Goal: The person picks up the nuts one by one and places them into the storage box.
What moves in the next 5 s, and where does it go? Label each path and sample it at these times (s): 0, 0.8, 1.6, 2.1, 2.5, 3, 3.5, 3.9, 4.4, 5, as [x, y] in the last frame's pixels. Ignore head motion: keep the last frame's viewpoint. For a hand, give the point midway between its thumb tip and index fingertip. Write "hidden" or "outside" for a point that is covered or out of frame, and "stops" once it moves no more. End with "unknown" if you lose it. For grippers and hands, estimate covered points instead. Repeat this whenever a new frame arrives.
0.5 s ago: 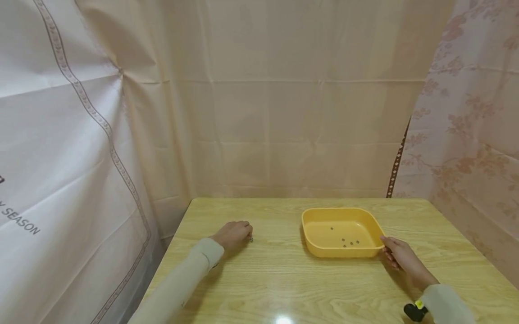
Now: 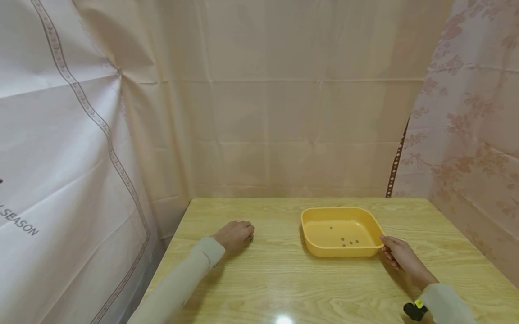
small metal nut: hidden hidden [252, 237] [253, 235] [254, 234] [257, 233] [262, 232] [266, 230] [271, 229] [280, 228]
left hand: [252, 237] [251, 237] [251, 237] [252, 235] [254, 233] [257, 233] [261, 231] [265, 231] [272, 230] [280, 229]

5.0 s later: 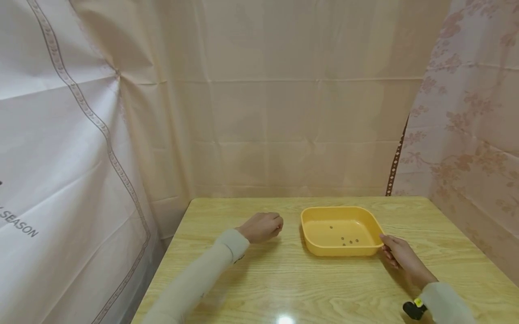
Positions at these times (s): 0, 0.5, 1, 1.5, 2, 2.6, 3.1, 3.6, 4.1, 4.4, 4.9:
small metal nut: [280, 228] [286, 228] [292, 227] [298, 228] hidden hidden hidden hidden hidden hidden hidden
left hand: [280, 229] [286, 230] [292, 229] [299, 230] [302, 232] [305, 232] [308, 235] [307, 236] [300, 231] [286, 231] [267, 233]

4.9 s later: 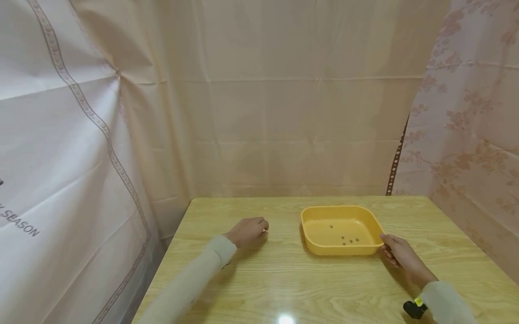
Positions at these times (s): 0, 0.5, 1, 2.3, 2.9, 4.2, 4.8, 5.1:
left hand: [268, 232] [257, 235] [251, 238] [254, 242] [251, 241] [250, 239] [253, 238] [256, 236]

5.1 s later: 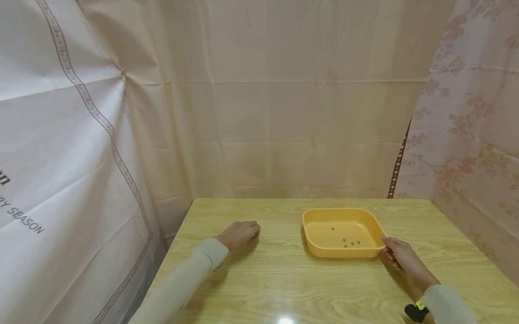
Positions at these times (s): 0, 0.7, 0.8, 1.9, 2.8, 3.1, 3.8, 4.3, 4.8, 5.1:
small metal nut: [258, 237] [269, 231] [271, 230] [293, 226] hidden hidden [308, 233] [308, 234] [342, 242] [342, 242]
left hand: [258, 237] [269, 231] [271, 231] [294, 226] [306, 231] [308, 234] [309, 236] [310, 237] [309, 237] [305, 235]

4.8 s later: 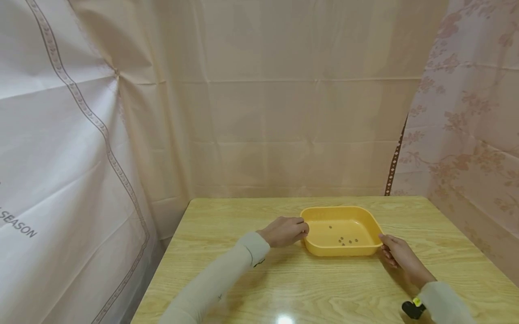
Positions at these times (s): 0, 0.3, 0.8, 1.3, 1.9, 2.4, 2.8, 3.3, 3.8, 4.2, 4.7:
left hand: [307, 236] [302, 234] [284, 233] [264, 233] [251, 236] [248, 238] [254, 241] stops

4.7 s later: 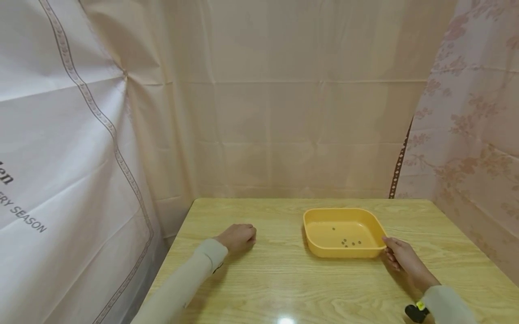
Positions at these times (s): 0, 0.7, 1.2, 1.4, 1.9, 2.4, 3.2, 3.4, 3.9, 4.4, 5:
small metal nut: hidden [255, 236] [258, 234] [260, 233] [264, 231] [269, 230] [282, 227] [285, 226] [293, 227] [302, 229] [308, 231]
left hand: [255, 241] [255, 236] [258, 234] [260, 233] [266, 231] [270, 229] [283, 228] [287, 228] [295, 228] [304, 230] [309, 232]

